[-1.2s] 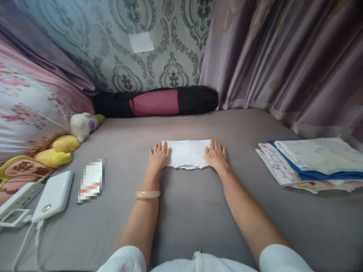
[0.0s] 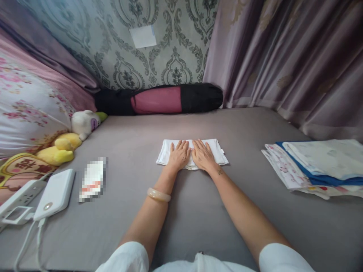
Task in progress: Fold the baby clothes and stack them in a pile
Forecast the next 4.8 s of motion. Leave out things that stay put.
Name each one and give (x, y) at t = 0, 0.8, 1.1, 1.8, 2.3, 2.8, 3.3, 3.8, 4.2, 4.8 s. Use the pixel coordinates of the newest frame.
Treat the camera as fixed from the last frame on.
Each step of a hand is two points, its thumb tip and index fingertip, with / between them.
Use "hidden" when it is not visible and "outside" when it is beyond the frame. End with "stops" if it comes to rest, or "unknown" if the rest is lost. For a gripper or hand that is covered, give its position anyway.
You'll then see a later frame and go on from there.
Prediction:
left hand: (190, 149)/(189, 142) (185, 147)/(182, 141) (183, 147)/(178, 142) (180, 147)/(176, 141) (175, 148)/(173, 142) (169, 146)/(166, 140) (145, 139)/(152, 139) stops
right hand: (194, 150)/(192, 141) (198, 148)/(198, 140) (199, 148)/(201, 140) (203, 148)/(206, 140) (207, 147)/(210, 140) (212, 147)/(216, 140) (206, 148)/(210, 140) (195, 148)/(197, 141) (183, 146)/(186, 139) (173, 148)/(177, 141)

